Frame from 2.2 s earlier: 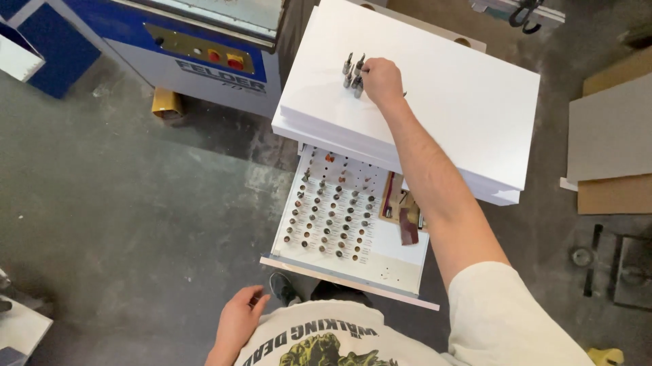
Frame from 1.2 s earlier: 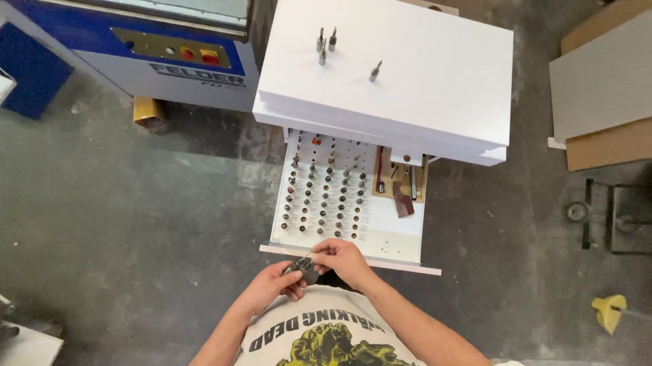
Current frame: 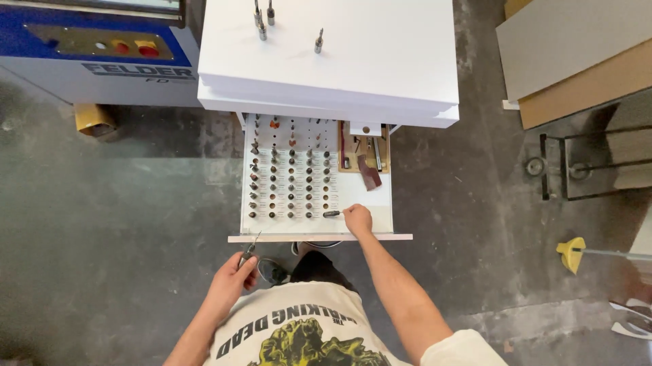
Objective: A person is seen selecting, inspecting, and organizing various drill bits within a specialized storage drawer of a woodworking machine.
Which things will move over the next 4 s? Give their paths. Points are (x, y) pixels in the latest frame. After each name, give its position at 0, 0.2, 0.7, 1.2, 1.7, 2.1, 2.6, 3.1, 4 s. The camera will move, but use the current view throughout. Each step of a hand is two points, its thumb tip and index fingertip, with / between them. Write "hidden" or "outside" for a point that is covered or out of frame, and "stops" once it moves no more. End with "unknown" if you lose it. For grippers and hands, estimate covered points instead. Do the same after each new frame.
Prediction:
dark-shank drill bit: (249, 251) (247, 253) (268, 253) (296, 243) (331, 205) stops
steel drill bit: (319, 42) (319, 42) (319, 42) (319, 42) (319, 42) (319, 42) (319, 42) (319, 42) (308, 30)
thin steel drill bit: (262, 29) (262, 29) (262, 29) (262, 29) (262, 29) (262, 29) (262, 29) (249, 44) (231, 235)
left hand: (253, 258)/(254, 272) (253, 260)/(252, 276) (273, 260)/(273, 266) (297, 250)/(300, 246) (266, 255)/(255, 236) (259, 258)/(247, 240) (243, 261)/(232, 249) (242, 255)/(237, 250) (236, 228)/(249, 225)
right hand: (345, 209)/(347, 214) (332, 216)/(334, 223) (317, 216)/(327, 209) (312, 236)/(313, 240) (342, 200)/(344, 205) (330, 211)/(329, 211) (279, 91)/(279, 94) (248, 28)/(252, 42) (305, 30)/(298, 32)

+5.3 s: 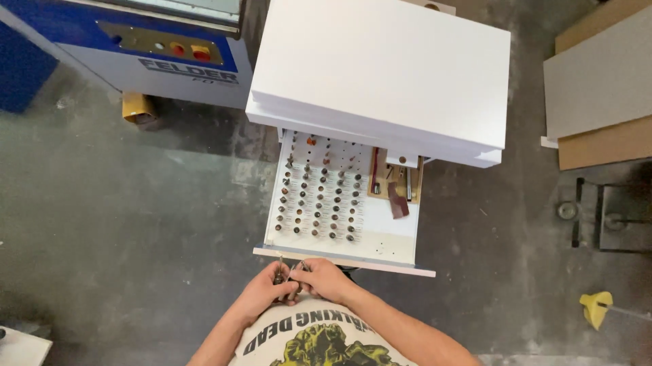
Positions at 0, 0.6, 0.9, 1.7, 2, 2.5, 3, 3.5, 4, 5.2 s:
silver drill bit: (302, 267) (281, 294) (285, 296) (285, 270) (272, 262) (276, 249) (298, 262) (296, 248) (329, 174) (319, 163)
orange-fluted drill bit: hidden hidden (306, 300) (323, 218) (324, 179) (321, 180) (303, 254) (289, 252) (279, 264) (273, 269)
thin steel drill bit: (279, 272) (271, 294) (279, 295) (256, 274) (242, 277) (246, 259) (269, 258) (266, 248) (254, 259) (251, 262)
left hand: (298, 282)/(287, 280) (293, 298)/(282, 299) (303, 307)/(287, 307) (276, 274)/(275, 276) (260, 272)/(261, 271) (265, 257)/(267, 257) (289, 264)/(285, 265) (286, 250)/(284, 251) (271, 253)/(267, 261) (266, 258)/(266, 263)
right hand: (290, 271)/(298, 282) (321, 287)/(324, 293) (308, 288)/(309, 286) (322, 219)/(321, 223) (322, 180)/(329, 183) (324, 176)/(324, 183) (307, 243)/(310, 248) (306, 241)/(305, 243) (332, 170)/(334, 180) (325, 161)/(332, 168)

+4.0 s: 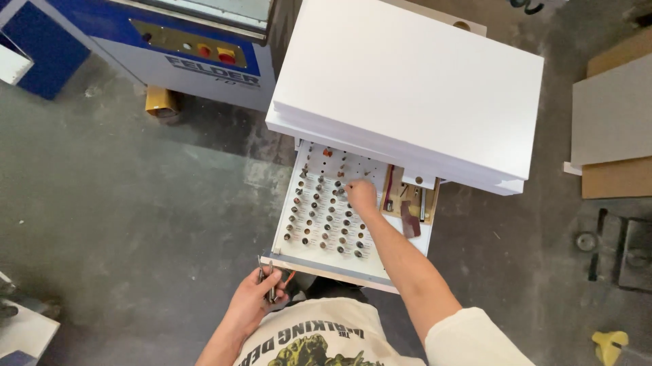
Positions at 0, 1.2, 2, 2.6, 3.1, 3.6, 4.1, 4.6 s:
silver drill bit: (341, 190) (333, 179) (299, 282) (326, 240) (340, 181) (336, 189) (337, 194) (338, 200)
orange-fluted drill bit: (285, 282) (279, 285) (308, 295) hidden hidden hidden (294, 268) hidden
steel drill bit: (272, 285) (269, 286) (291, 285) (287, 278) (270, 281) (265, 274) (284, 268) (275, 273)
thin steel drill bit: (261, 274) (257, 277) (282, 283) (279, 280) (261, 283) (257, 278) (276, 271) (265, 275)
left hand: (278, 271)/(274, 279) (273, 275)/(272, 280) (304, 289)/(305, 287) (304, 288)/(305, 282) (284, 283)/(285, 281) (280, 279)/(279, 276) (300, 274)/(296, 268) (285, 274)/(292, 271)
right hand: (345, 186)/(347, 197) (339, 178)/(345, 186) (310, 264)/(303, 257) (337, 229)/(337, 229) (343, 176)/(344, 177) (337, 181)/(339, 184) (301, 259)/(294, 255) (344, 194)/(344, 199)

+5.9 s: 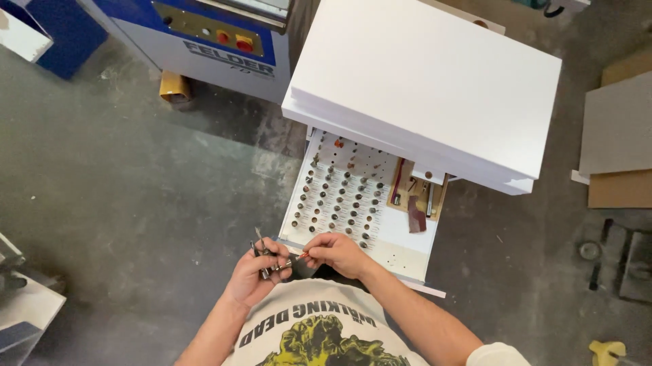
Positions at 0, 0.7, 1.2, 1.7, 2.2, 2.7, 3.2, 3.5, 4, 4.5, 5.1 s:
orange-fluted drill bit: (293, 260) (313, 289) (318, 299) (314, 302) (318, 303) (322, 294) (318, 287) (314, 288) (316, 292) (313, 301) (308, 295)
steel drill bit: (264, 247) (295, 276) (301, 291) (296, 294) (300, 293) (305, 285) (297, 279) (293, 279) (296, 284) (296, 289) (286, 284)
thin steel drill bit: (259, 258) (288, 279) (292, 292) (287, 296) (291, 295) (295, 288) (288, 283) (284, 283) (287, 287) (286, 292) (277, 288)
left hand: (278, 261)/(274, 252) (307, 282)/(307, 286) (311, 302)/(311, 305) (306, 307)/(305, 307) (310, 303)/(306, 313) (313, 296)/(313, 299) (307, 288)/(305, 295) (303, 289)/(304, 292) (306, 294)/(305, 300) (304, 300)/(305, 302) (296, 294)/(298, 296)
right hand: (309, 252)/(304, 250) (331, 281)/(326, 278) (334, 291)/(331, 290) (332, 291)/(334, 302) (335, 297)/(333, 298) (338, 285)/(340, 297) (329, 275)/(332, 283) (326, 276)/(330, 288) (330, 283)/(333, 297) (328, 300)/(328, 299) (326, 295)/(325, 292)

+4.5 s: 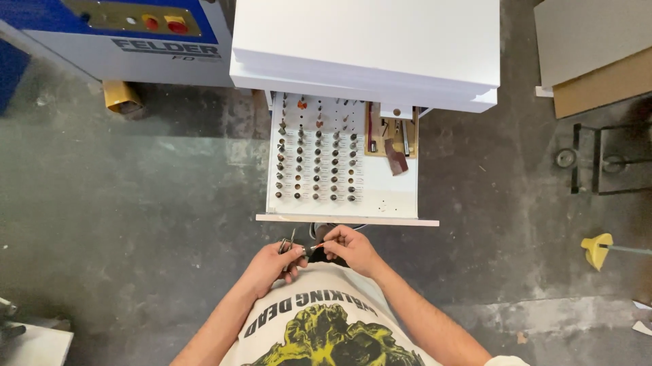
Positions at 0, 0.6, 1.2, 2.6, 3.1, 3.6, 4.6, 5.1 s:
orange-fluted drill bit: (311, 249) (305, 245) (302, 189) (296, 195) stops
steel drill bit: (291, 242) (281, 241) (259, 243) hidden (303, 242) (282, 245) (253, 260) (259, 245)
thin steel drill bit: (282, 247) (273, 247) (251, 247) hidden (285, 249) (265, 259) (239, 266) (243, 262)
left hand: (302, 249)/(304, 253) (293, 247)/(296, 250) (270, 243)/(272, 238) (273, 259)/(280, 232) (301, 251)/(306, 246) (281, 251)/(283, 255) (253, 255)/(253, 258) (260, 254)/(261, 250)
right hand: (325, 244)/(325, 244) (322, 240)/(321, 239) (310, 181)/(311, 181) (287, 230)/(285, 240) (310, 233)/(306, 229) (312, 169)/(313, 175) (294, 177)/(298, 184) (299, 184)/(303, 188)

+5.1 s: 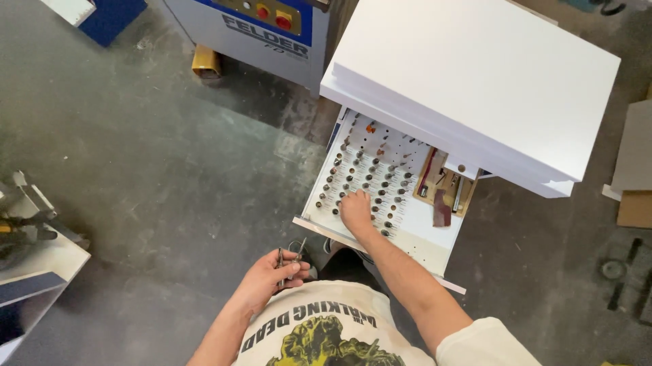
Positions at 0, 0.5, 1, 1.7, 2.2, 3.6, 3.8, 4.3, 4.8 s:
steel drill bit: (300, 253) (300, 254) (310, 260) (324, 268) (293, 251) (313, 242) (340, 217) (337, 212) (344, 205)
thin steel drill bit: (280, 264) (290, 264) (299, 261) (312, 257) (279, 249) (290, 252) (272, 250) (272, 249) (286, 253)
left hand: (298, 263)/(298, 258) (303, 266)/(311, 259) (336, 278)/(336, 259) (320, 266)/(323, 264) (291, 257)/(291, 249) (302, 251)/(302, 252) (285, 251)/(286, 254) (282, 245)/(286, 252) (302, 252)/(298, 258)
right hand: (343, 203)/(346, 208) (338, 239)/(337, 237) (333, 267)/(331, 267) (350, 221)/(349, 224) (336, 211)/(339, 214) (326, 230)/(327, 227) (343, 209)/(342, 212) (338, 210)/(340, 217) (327, 228)/(326, 236)

